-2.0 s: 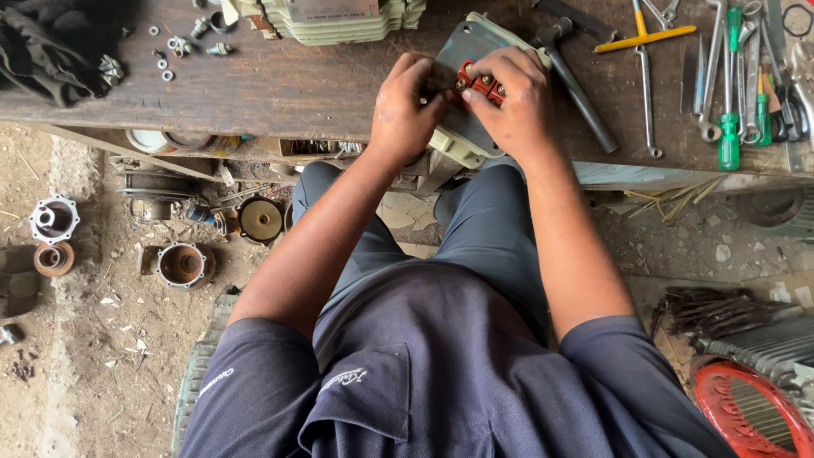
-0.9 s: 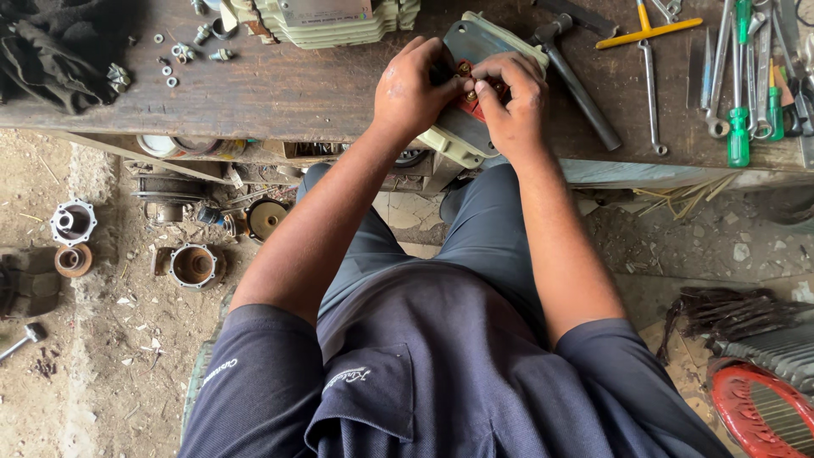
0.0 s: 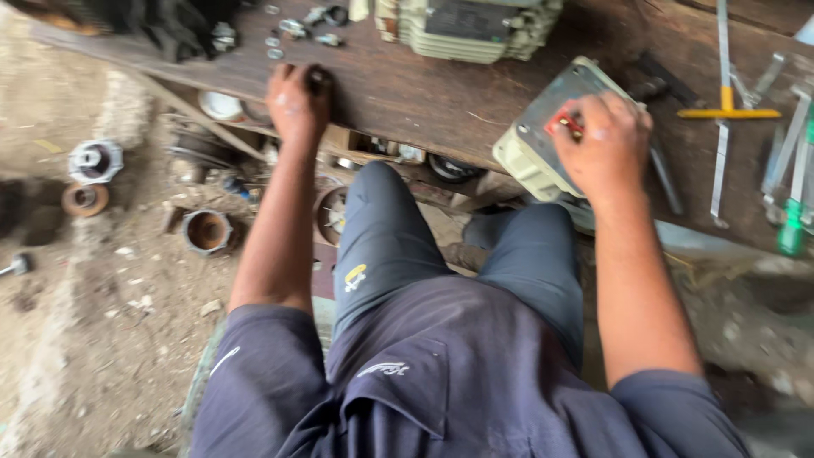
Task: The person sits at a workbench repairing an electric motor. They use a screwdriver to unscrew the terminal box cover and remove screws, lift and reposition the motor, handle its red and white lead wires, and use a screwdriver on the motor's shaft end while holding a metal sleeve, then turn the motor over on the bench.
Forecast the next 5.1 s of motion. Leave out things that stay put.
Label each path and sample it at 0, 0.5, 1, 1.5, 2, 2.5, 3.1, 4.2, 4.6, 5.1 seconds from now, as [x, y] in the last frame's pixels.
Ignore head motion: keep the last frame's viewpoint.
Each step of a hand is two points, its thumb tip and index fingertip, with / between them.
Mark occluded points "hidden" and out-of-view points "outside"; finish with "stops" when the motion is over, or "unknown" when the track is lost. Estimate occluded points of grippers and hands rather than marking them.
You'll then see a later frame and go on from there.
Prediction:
cream terminal box with red terminal block: [567, 130] [559, 135] [571, 144] [577, 142] [586, 144] stops
left hand: [326, 77]/[316, 62] [498, 143]/[499, 123] [566, 135]/[566, 132] [575, 128]/[566, 125] [582, 142]/[580, 135] [573, 148]/[581, 132] [584, 145]/[584, 125] [590, 153]/[598, 136] [596, 152]/[612, 133] [598, 151]/[612, 134]
right hand: [558, 127]/[571, 121] [568, 117]/[566, 110] [587, 160]/[603, 140] [592, 152]/[618, 145] [597, 151]/[624, 138] [600, 153]/[619, 131] [597, 150]/[620, 123] [615, 160]/[632, 141] [626, 157]/[630, 141] [626, 161]/[630, 142]

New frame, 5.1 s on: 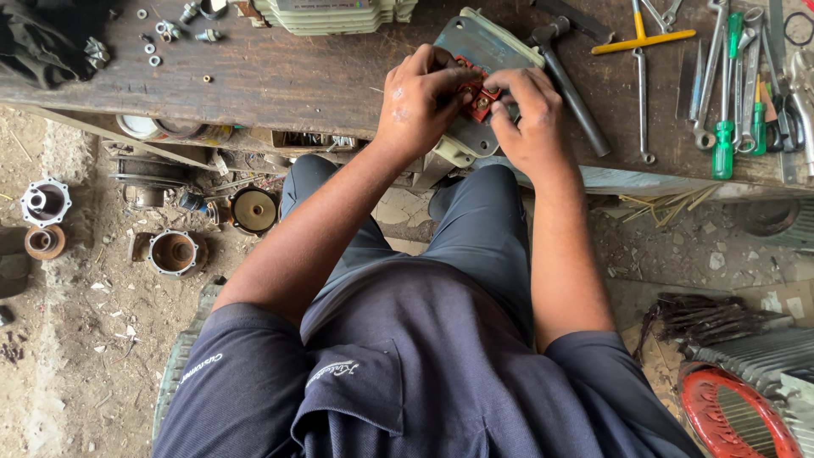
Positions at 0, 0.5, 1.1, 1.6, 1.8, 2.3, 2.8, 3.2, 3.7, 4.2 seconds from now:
cream terminal box with red terminal block: [477, 87] [477, 86] [477, 87] [478, 85] [481, 85] [465, 80] [465, 80] [465, 80] [465, 80] [454, 100]
small brass nut: hidden hidden hidden hidden [504, 95] [449, 177] [349, 139] [276, 112] [194, 80] [194, 80]
left hand: [467, 97]/[474, 76] [464, 98]/[470, 85] [466, 100]/[475, 83] [469, 103]/[473, 83] [472, 99]/[459, 83] [362, 79]/[340, 63] [162, 60]/[149, 53] [154, 71]/[135, 50] [276, 194]/[271, 187] [431, 165]/[458, 52]
right hand: [494, 103]/[488, 82] [486, 102]/[489, 83] [486, 103]/[493, 94] [486, 95]/[494, 89] [503, 97]/[511, 95] [440, 181]/[439, 169] [192, 85]/[187, 73] [146, 59]/[120, 39] [363, 210]/[365, 205] [591, 160]/[607, 157]

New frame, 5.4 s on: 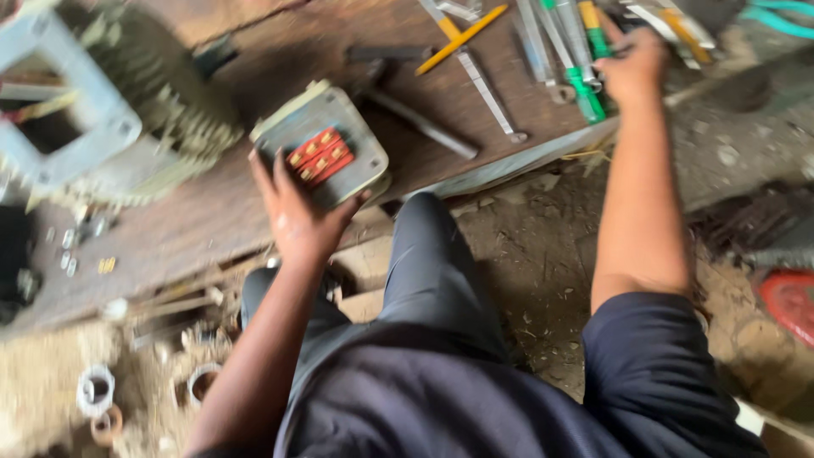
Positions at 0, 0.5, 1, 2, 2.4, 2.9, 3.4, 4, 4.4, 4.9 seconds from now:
screwdriver with green handle and yellow shaft: [593, 25] [589, 36] [526, 120] [365, 206] [364, 205] [362, 206] [366, 205] [366, 204] [368, 203] [377, 198]
left hand: [363, 197]/[273, 147] [341, 180]/[276, 137] [330, 170]/[305, 132] [323, 176]/[304, 149] [324, 177]/[302, 148] [326, 175]/[302, 149] [324, 173]/[308, 149] [334, 162]/[326, 153] [325, 155]/[337, 156] [322, 152]/[341, 152]
right hand: [583, 51]/[614, 31] [582, 50]/[601, 30] [533, 164]/[543, 130] [377, 237]/[369, 213] [374, 236]/[369, 212] [371, 238]/[365, 213] [374, 235]/[369, 211] [377, 235]/[372, 210] [381, 233]/[378, 209] [398, 222]/[388, 201]

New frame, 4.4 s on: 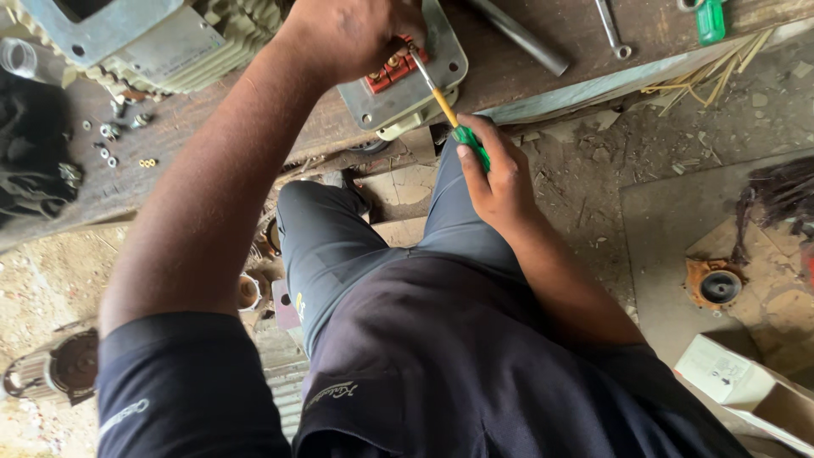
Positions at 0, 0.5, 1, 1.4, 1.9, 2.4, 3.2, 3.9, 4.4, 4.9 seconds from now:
cream terminal box with red terminal block: [397, 64] [403, 60] [405, 45] [393, 33] [393, 33] [393, 33] [394, 51] [394, 53] [400, 56] [399, 58]
screwdriver with green handle and yellow shaft: [449, 112] [457, 107] [467, 100] [461, 112] [457, 123] [459, 128] [430, 125] stops
left hand: [406, 48]/[419, 50] [405, 42]/[425, 45] [407, 54]/[414, 26] [302, 62]/[286, 52] [123, 164]/[110, 161] [120, 156]/[115, 155] [396, 71]/[395, 38] [391, 65]/[401, 45] [396, 53]/[401, 43] [395, 56]/[415, 38]
right hand: [463, 147]/[464, 118] [480, 137]/[470, 111] [478, 134]/[481, 100] [479, 143]/[478, 117] [473, 155]/[469, 125] [474, 161]/[471, 131] [446, 163]/[442, 135] [436, 159]/[434, 130] [444, 155]/[444, 126] [442, 156]/[443, 128]

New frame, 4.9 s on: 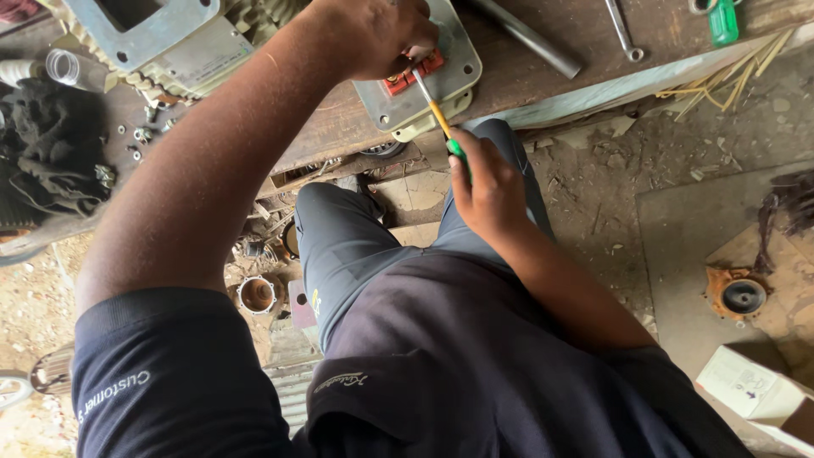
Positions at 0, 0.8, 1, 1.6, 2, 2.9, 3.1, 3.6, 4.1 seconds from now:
cream terminal box with red terminal block: [413, 66] [414, 64] [414, 64] [410, 47] [410, 47] [410, 47] [407, 60] stops
screwdriver with green handle and yellow shaft: [443, 125] [446, 120] [447, 119] [440, 156] [350, 193] [422, 139] [422, 136] [417, 136] [423, 132]
left hand: [409, 64]/[428, 47] [411, 75]/[409, 44] [412, 69]/[421, 45] [215, 164]/[210, 160] [167, 160]/[163, 157] [364, 114]/[357, 80] [386, 97]/[380, 61] [388, 91]/[391, 65] [382, 73]/[390, 78]
right hand: [452, 156]/[453, 130] [455, 156]/[457, 127] [456, 154]/[458, 126] [451, 183]/[451, 161] [371, 212]/[360, 193] [435, 173]/[432, 146] [436, 170]/[434, 144] [429, 167]/[427, 143] [439, 164]/[439, 138]

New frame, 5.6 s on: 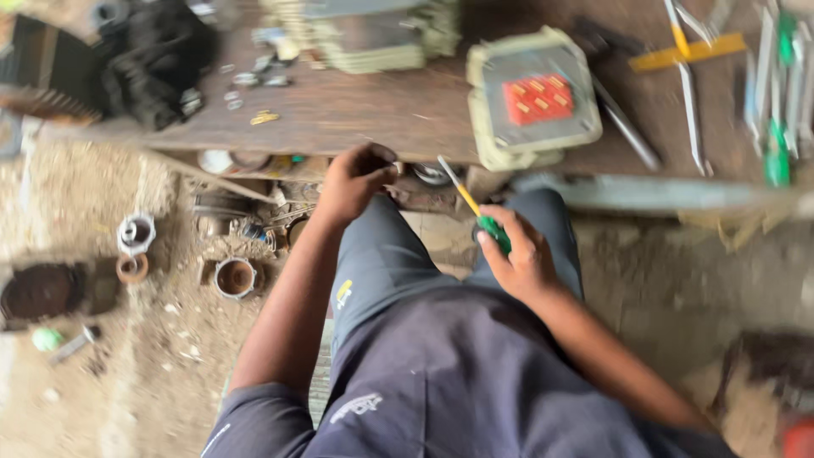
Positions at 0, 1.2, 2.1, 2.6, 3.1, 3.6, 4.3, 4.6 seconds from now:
screwdriver with green handle and yellow shaft: [471, 204] [290, 102] [331, 93] [332, 91] [330, 89] [330, 89] [332, 94] [366, 169]
left hand: [392, 169]/[392, 160] [252, 111]/[228, 102] [257, 101]/[257, 94] [246, 109]/[237, 98] unknown
right hand: [483, 235]/[486, 211] [315, 123]/[294, 99] [355, 119]/[337, 96] [357, 119]/[339, 94] [356, 117]/[336, 92] [355, 116]/[336, 91] [357, 122]/[341, 99] [391, 187]/[385, 169]

